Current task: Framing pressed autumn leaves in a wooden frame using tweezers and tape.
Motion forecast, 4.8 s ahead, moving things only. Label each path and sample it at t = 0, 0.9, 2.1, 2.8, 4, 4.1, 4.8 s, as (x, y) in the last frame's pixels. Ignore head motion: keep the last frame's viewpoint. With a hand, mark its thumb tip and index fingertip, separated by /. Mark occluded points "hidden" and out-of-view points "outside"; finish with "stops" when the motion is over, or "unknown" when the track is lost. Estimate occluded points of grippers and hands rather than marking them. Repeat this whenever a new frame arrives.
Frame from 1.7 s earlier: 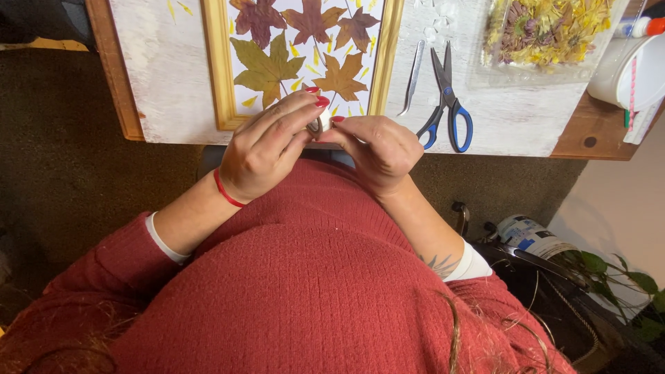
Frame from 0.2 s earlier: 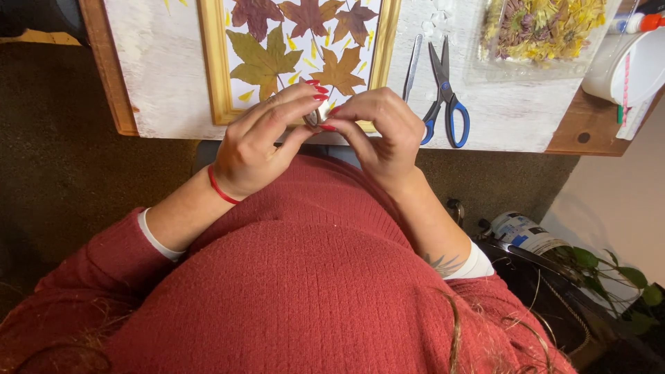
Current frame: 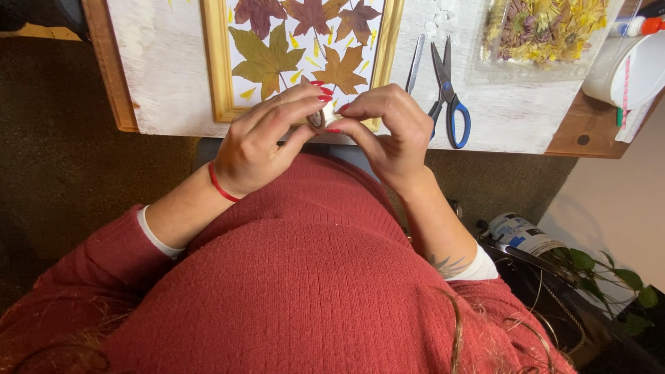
white tape roll: (321, 116) (317, 129) (330, 129) (340, 146) (323, 130) (313, 114) (315, 140)
blue and black scissors: (446, 92) (446, 92) (446, 89) (448, 98) (449, 122) (446, 129) (406, 150)
left hand: (313, 126)/(317, 97) (322, 150)/(317, 119) (327, 150)/(330, 108) (334, 162)/(342, 126) (321, 145)/(327, 107) (314, 133)/(318, 96) (313, 154)/(325, 118)
right hand: (331, 123)/(350, 109) (338, 127)/(342, 124) (429, 124)/(445, 106) (431, 126)/(466, 99) (470, 170)/(462, 113) (479, 190)/(448, 122) (414, 192)/(418, 137)

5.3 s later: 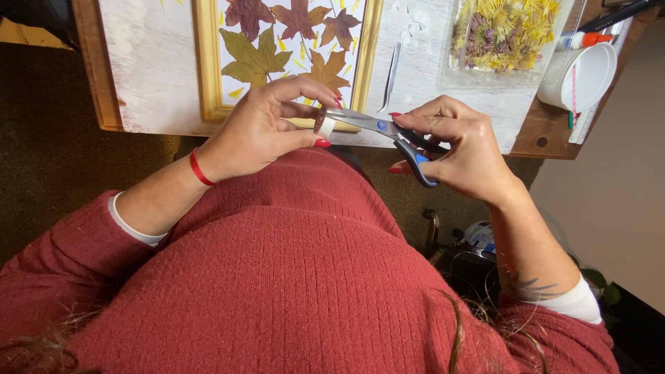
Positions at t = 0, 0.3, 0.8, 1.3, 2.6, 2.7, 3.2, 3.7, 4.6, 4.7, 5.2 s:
white tape roll: (325, 124) (322, 123) (323, 122) (306, 105) (160, 69) stops
blue and black scissors: (387, 128) (383, 128) (384, 126) (378, 128) (427, 65) stops
small white piece of tape: hidden hidden hidden hidden (318, 67) (334, 73) (340, 87) (338, 92) (411, 34) hidden hidden
left hand: (319, 140)/(336, 106) (317, 141)/(331, 108) (320, 138)/(330, 111) (303, 131)/(310, 87) (300, 84)/(313, 67) (319, 90)/(331, 71) (328, 92)/(340, 77) (322, 89)/(337, 83) (290, 90)/(303, 76) (291, 102)/(299, 76) (314, 146)/(331, 132)
right hand: (404, 165)/(395, 117) (409, 161)/(393, 119) (403, 161)/(396, 120) (381, 193)/(378, 113) (397, 115)/(395, 103) (372, 110)/(361, 100) (349, 104)/(334, 99) (348, 99)/(334, 99) (422, 33)/(427, 37) (427, 41)/(428, 43) (385, 91)/(396, 94)

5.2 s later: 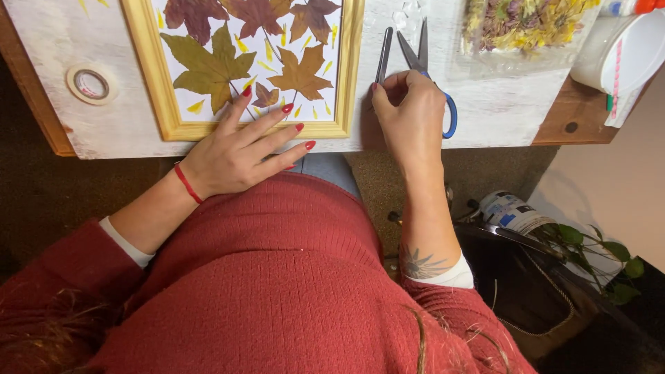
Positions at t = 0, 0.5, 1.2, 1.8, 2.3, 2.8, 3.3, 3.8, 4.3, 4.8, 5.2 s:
curved metal tweezers: (382, 62) (410, 61) (410, 74) (340, 86) (331, 82) (426, 73) (422, 84) (372, 114) (356, 140) (347, 134) (346, 90)
small yellow petal: (315, 111) (315, 111) (315, 111) (315, 111) (315, 111) (374, 97) stops
left hand: (288, 161)/(308, 145) (295, 168)/(309, 132) (294, 170)/(313, 128) (291, 170)/(307, 133) (290, 168)/(304, 136) (285, 167)/(293, 139) (286, 161)/(294, 134) (252, 131)/(287, 116) (239, 128)/(292, 124) (232, 123)/(288, 122) (219, 110)/(280, 111)
right hand: (376, 87)/(390, 89) (397, 87)/(407, 89) (385, 97)/(403, 96) (328, 99)/(333, 91) (320, 95)/(324, 88) (404, 83)/(408, 79) (405, 91)/(411, 86) (352, 121)/(359, 108) (331, 124)/(339, 120) (329, 123)/(330, 121) (330, 106)/(340, 113)

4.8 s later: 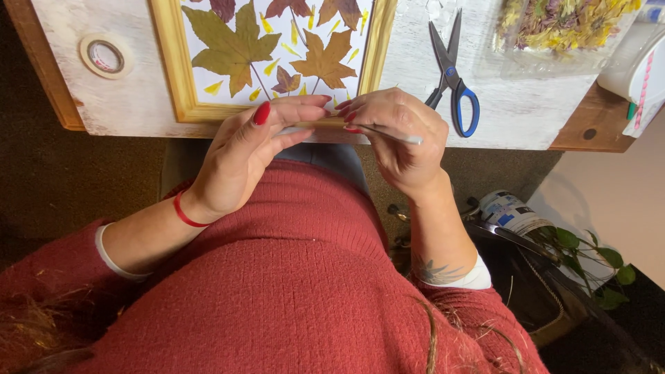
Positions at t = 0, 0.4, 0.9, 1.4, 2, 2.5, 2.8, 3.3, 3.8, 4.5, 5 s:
curved metal tweezers: (380, 129) (380, 83) (302, 61) (289, 60) (286, 61) (288, 61) (297, 64) (323, 79) (467, 84) (441, 72) (444, 72)
left hand: (262, 111)/(314, 113) (247, 96)/(306, 101) (289, 150)/(296, 132) (297, 150)/(304, 124) (297, 161)/(305, 125) (300, 165)/(310, 121) (299, 165)/(310, 121) (299, 163)/(309, 121) (325, 169)/(337, 131) (363, 177)/(402, 117) (361, 176)/(399, 118)
right hand: (355, 116)/(359, 114) (356, 99)/(365, 106) (316, 84)/(305, 55) (306, 82)/(298, 62) (305, 84)/(296, 62) (305, 80)/(298, 61) (310, 85)/(305, 61) (326, 90)/(326, 79) (449, 88)/(455, 85) (424, 80)/(438, 71) (429, 81)/(439, 72)

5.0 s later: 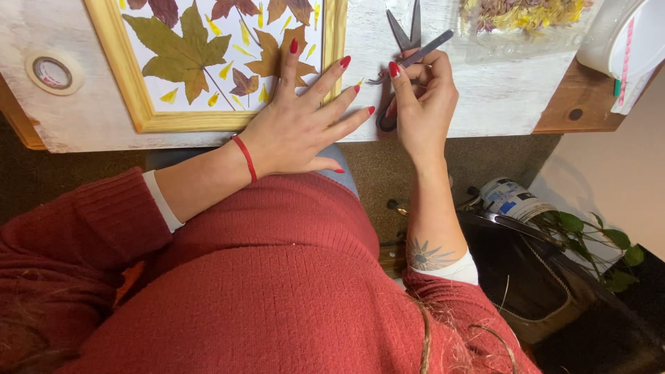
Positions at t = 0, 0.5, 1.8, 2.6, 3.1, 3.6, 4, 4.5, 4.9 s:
curved metal tweezers: (412, 58) (408, 58) (315, 67) (311, 67) (331, 65) (349, 69) (353, 73) (354, 77) (372, 79)
small yellow petal: (361, 83) (360, 84) (287, 101) (284, 100) (289, 96) stops
left hand: (336, 173)/(369, 111) (334, 175)/(365, 113) (273, 154)/(274, 132) (279, 168)/(283, 122) (279, 166)/(284, 120) (284, 171)/(294, 117) (288, 169)/(289, 108) (268, 157)/(270, 126) (271, 163)/(284, 133)
right hand: (397, 69)/(407, 59) (392, 69)/(401, 62) (309, 79)/(315, 67) (306, 79)/(312, 68) (319, 77)/(330, 67) (338, 76)/(349, 69) (341, 78)/(352, 71) (340, 83)/(351, 79) (361, 84)/(372, 74)

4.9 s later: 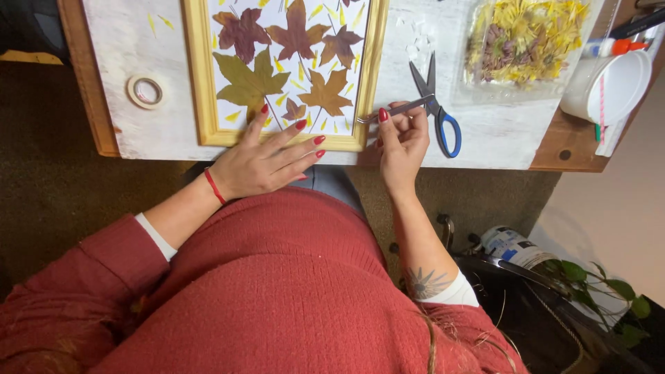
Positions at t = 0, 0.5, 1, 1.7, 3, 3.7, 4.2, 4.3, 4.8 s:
white tape roll: (146, 91) (146, 91) (138, 90) (262, 125) (273, 131) (275, 128) (278, 131) (279, 133) (281, 138)
curved metal tweezers: (396, 110) (415, 103) (394, 93) (382, 92) stops
left hand: (305, 178)/(321, 151) (170, 108)/(155, 87) (162, 100)/(142, 97) (280, 147)/(253, 129) (285, 147)/(271, 126) (277, 139)/(267, 123) (286, 143)/(269, 127) (286, 144)/(271, 127) (292, 152)/(282, 123)
right hand: (385, 115)/(393, 108) (407, 114)/(409, 111) (393, 110)/(400, 109) (310, 140)/(311, 120) (299, 142)/(302, 131) (294, 144)/(310, 131) (301, 142)/(315, 132) (310, 135)/(319, 130) (308, 131)/(317, 130)

